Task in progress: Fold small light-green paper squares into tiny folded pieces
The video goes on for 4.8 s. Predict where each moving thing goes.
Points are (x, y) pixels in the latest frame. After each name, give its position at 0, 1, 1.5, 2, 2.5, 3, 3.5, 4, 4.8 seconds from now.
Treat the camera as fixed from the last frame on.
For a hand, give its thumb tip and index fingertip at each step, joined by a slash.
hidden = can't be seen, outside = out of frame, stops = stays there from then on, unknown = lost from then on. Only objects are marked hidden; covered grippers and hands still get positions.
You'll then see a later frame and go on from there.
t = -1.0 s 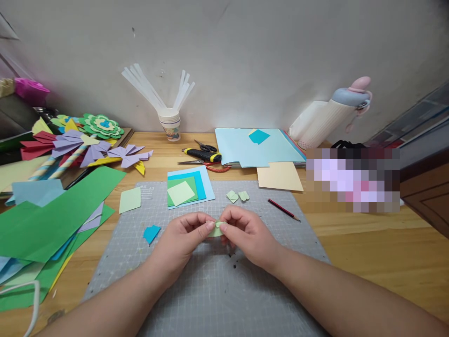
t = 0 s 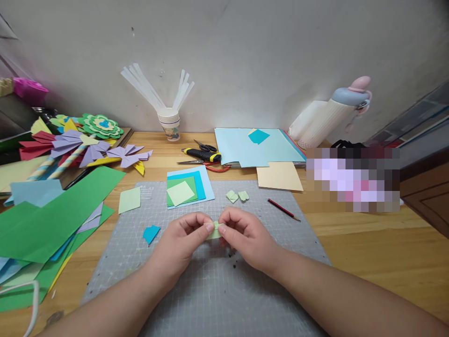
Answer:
light-green folded paper piece: (216, 230) (218, 232) (222, 225) (225, 223) (225, 223) (224, 224) (223, 225) stops
left hand: (215, 223)/(211, 232) (218, 229)/(211, 239) (219, 224)/(214, 234) (220, 228)/(218, 231) (220, 227)/(217, 231) (221, 228)/(215, 234) (220, 228)/(212, 236) (217, 230)/(213, 245) (215, 229)/(211, 240)
right hand: (219, 227)/(225, 235) (216, 227)/(222, 238) (216, 226)/(221, 234) (218, 224)/(223, 232) (219, 225)/(224, 233) (218, 227)/(222, 234) (218, 230)/(225, 239) (216, 233)/(218, 242) (217, 233)/(218, 244)

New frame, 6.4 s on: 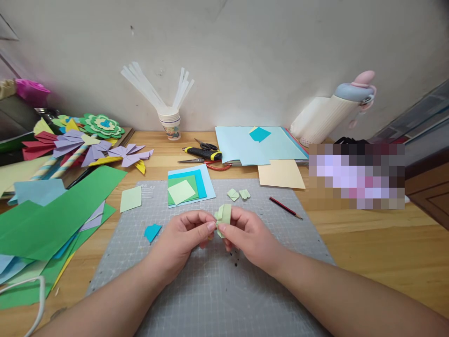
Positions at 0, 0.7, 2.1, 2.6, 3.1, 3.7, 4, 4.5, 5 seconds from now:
light-green folded paper piece: (223, 219) (222, 220) (222, 229) (224, 224) (224, 225) (224, 224) (224, 224) (221, 226) (221, 233)
left hand: (217, 223)/(214, 230) (216, 222)/(212, 231) (220, 226)/(212, 235) (215, 219)/(216, 228) (216, 222)/(215, 233) (219, 227)/(216, 235) (221, 228)/(216, 236) (220, 232)/(210, 239) (215, 228)/(211, 242)
right hand: (217, 225)/(219, 233) (220, 225)/(219, 235) (215, 229)/(225, 238) (218, 224)/(225, 234) (218, 227)/(226, 237) (222, 227)/(229, 237) (221, 226)/(229, 239) (218, 231)/(233, 240) (216, 229)/(222, 241)

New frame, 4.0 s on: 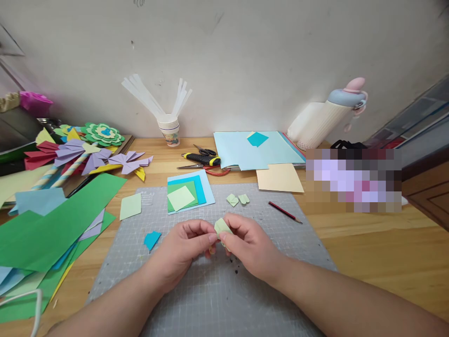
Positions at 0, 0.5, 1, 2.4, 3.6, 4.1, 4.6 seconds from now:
light-green folded paper piece: (223, 230) (221, 232) (221, 240) (220, 243) (221, 236) (221, 236) (220, 240)
left hand: (220, 235)/(216, 243) (219, 239)/(210, 246) (215, 235)/(211, 249) (212, 237)/(210, 245) (215, 227)/(212, 235) stops

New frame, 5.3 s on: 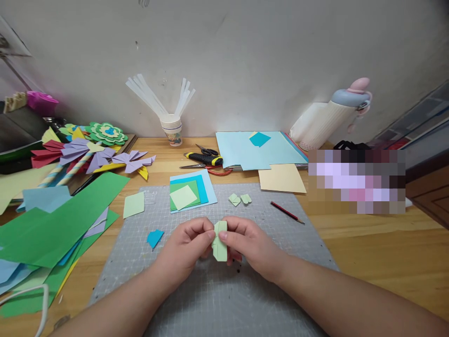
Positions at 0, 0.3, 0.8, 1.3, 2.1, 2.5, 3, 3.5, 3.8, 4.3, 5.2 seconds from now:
light-green folded paper piece: (220, 241) (218, 242) (225, 242) (229, 234) (223, 229) (219, 229) (218, 229) (218, 225) (219, 226) (218, 232) (222, 228)
left hand: (217, 230)/(208, 248) (216, 232)/(206, 249) (221, 233)/(215, 252) (218, 232)/(217, 225) (215, 228)/(213, 227) (215, 227)/(213, 234) (216, 228)/(213, 235) (213, 223)/(210, 227) (214, 223)/(212, 229) (214, 224)/(214, 236) (214, 231)/(219, 227)
right hand: (217, 234)/(221, 246) (216, 236)/(220, 248) (219, 238)/(225, 250) (224, 231)/(232, 244) (222, 228)/(223, 233) (221, 228)/(221, 230) (223, 226)/(223, 231) (224, 222)/(223, 224) (222, 225)/(222, 227) stops

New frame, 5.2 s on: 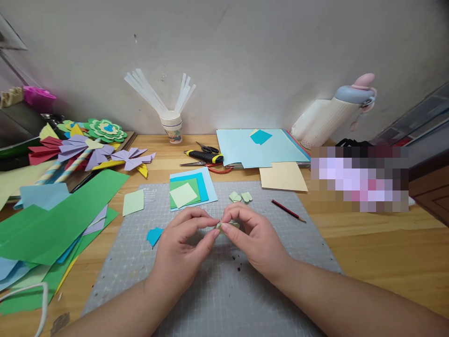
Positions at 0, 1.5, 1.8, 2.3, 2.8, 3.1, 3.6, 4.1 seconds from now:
left hand: (214, 229)/(220, 225) (206, 237)/(218, 236) (213, 231)/(215, 229) (219, 225)/(214, 235) (221, 225)/(212, 241) (218, 224)/(210, 241) (222, 229)/(213, 240) (222, 228)/(212, 243)
right hand: (224, 225)/(224, 228) (232, 214)/(232, 243) (230, 220)/(233, 237) (225, 223)/(228, 235) (225, 222)/(232, 233) (224, 222)/(233, 234) stops

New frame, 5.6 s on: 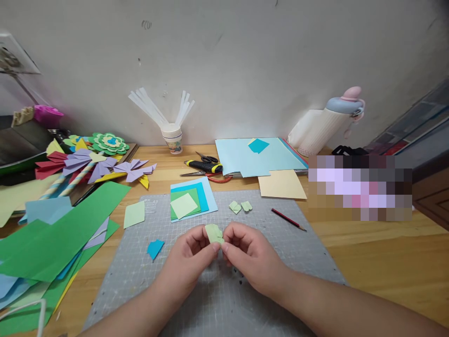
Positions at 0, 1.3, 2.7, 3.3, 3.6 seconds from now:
light-green folded paper piece: (215, 235) (219, 229) (221, 250) (217, 240) (216, 233)
left hand: (229, 244)/(220, 252) (224, 242)/(213, 244) (213, 250)/(213, 257) (218, 236)/(211, 243) (216, 232)/(210, 238)
right hand: (223, 245)/(230, 252) (224, 237)/(232, 243) (229, 252)/(231, 257) (229, 235)/(229, 239) (224, 239)/(229, 244)

